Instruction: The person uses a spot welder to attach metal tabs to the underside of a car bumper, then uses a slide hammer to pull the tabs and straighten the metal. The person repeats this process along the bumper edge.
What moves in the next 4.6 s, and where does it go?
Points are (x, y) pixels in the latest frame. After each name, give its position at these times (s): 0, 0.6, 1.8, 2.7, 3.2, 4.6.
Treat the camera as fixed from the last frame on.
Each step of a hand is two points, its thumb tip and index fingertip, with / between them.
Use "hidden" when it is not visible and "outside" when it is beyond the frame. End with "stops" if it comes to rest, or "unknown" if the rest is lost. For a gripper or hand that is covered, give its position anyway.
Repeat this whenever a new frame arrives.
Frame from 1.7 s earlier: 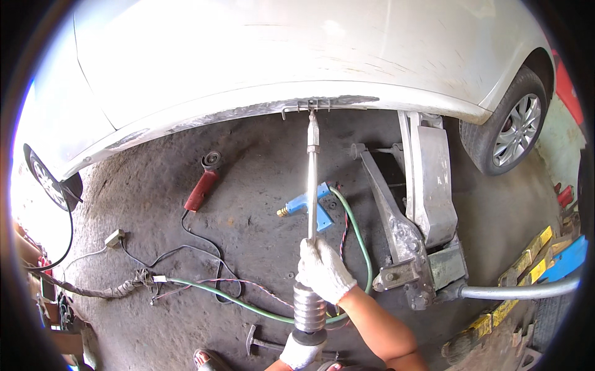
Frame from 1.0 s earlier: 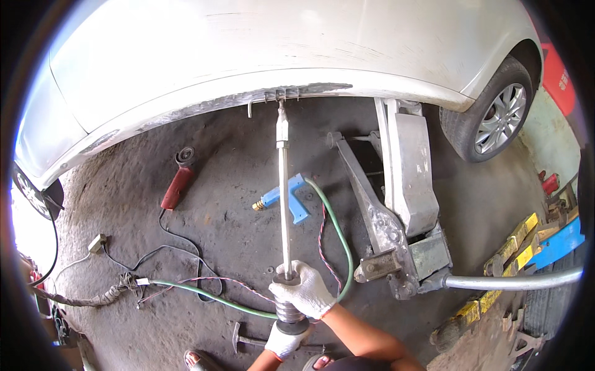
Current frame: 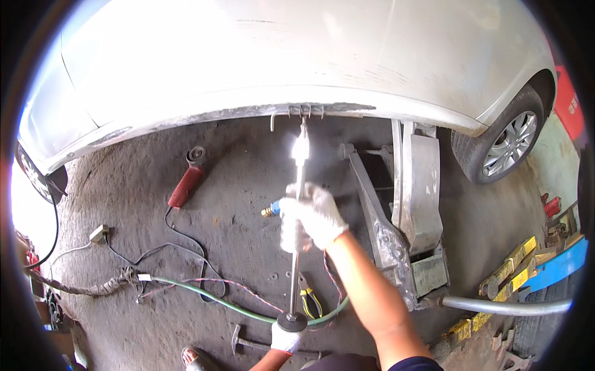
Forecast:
steel slide hammer: (297, 237) (299, 276) (302, 249) (263, 294) stops
yellow-handled pliers: (309, 295) (309, 295) (309, 295) (309, 295) (309, 295) (316, 203)
left hand: (304, 324)/(301, 326) (315, 352)/(308, 349) (311, 324)/(308, 325) (253, 355)/(248, 347) (244, 149)/(239, 139) (183, 235)/(179, 223)
right hand: (285, 217)/(289, 212) (284, 327)/(292, 316) (287, 224)/(292, 226) (246, 325)/(252, 322) (301, 170)/(296, 178) (327, 204)/(315, 205)

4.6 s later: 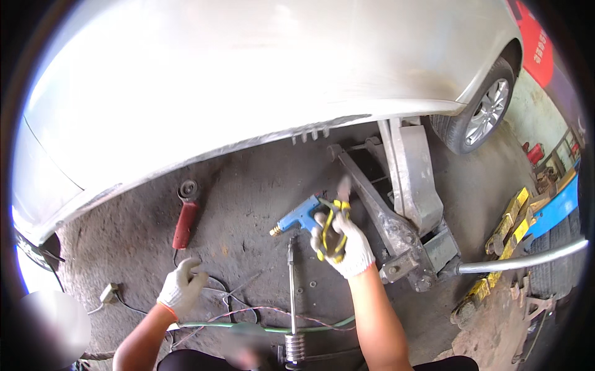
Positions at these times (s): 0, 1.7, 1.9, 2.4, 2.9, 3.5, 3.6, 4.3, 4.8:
yellow-handled pliers: (337, 218) (312, 296) (304, 313) (362, 203) (357, 195) (332, 296) (352, 229) (329, 254) (323, 291)
small metal washer tab: (304, 137) (304, 137) (304, 137) (304, 137) (304, 137) (304, 137) (304, 137) (283, 220) hidden
left hand: (205, 279)/(196, 266) (222, 251)/(256, 253) (207, 250)/(230, 262) (205, 248)/(221, 263) (206, 251)/(227, 260) (158, 244)/(172, 260) (196, 247)/(207, 264) (219, 252)/(237, 265) (159, 257)/(178, 273)
right hand: (343, 214)/(331, 217) (316, 304)/(315, 300) (310, 329)/(310, 326) (336, 217)/(316, 201) (323, 216)/(314, 212) (315, 304)/(295, 299) (325, 240)/(304, 223) (313, 270)/(312, 267) (302, 296)/(280, 290)

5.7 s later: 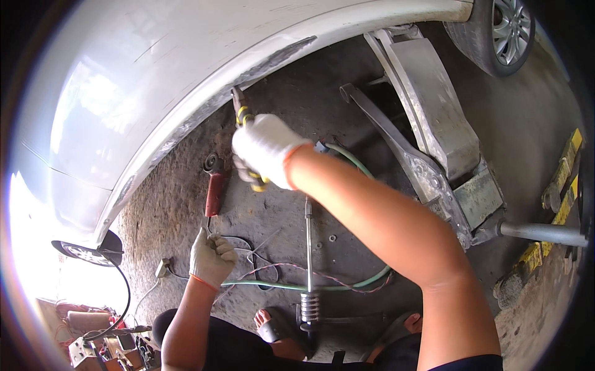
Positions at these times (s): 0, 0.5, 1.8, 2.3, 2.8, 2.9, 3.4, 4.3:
yellow-handled pliers: (245, 125) (262, 295) hidden (364, 212) (375, 218) stops
left hand: (202, 229)/(211, 240) (222, 249)/(244, 268) (222, 273)/(225, 279) (245, 260)/(252, 251) (244, 264)/(251, 252) (234, 265)/(239, 252) (262, 230)/(266, 230) (264, 255)/(268, 254)
right hand: (241, 151)/(236, 149) (269, 318)/(267, 318) (344, 229)/(342, 223) (368, 221)/(368, 215) (251, 98)/(263, 87) (245, 123)/(255, 110) (324, 195)/(327, 190) (362, 289)/(365, 286)

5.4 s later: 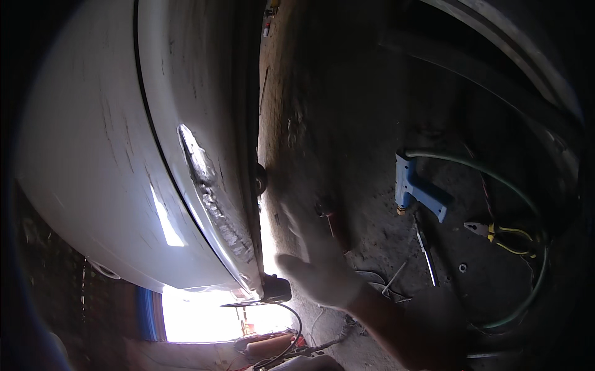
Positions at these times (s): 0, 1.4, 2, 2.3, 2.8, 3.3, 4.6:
steel slide hammer: (431, 274) (431, 274) (431, 274) (431, 274) (431, 274) (426, 312) hidden
left hand: (335, 363)/(339, 355) (332, 367)/(336, 362) (377, 318)/(382, 317) (422, 312)/(426, 312) (411, 268)/(415, 269) (408, 278)/(411, 274) (419, 273)/(423, 270)
right hand: (281, 256)/(294, 197) (213, 243)/(230, 184) (391, 283)/(397, 266) (310, 285)/(334, 224) (433, 288)/(446, 286) (452, 307)/(464, 305) unknown

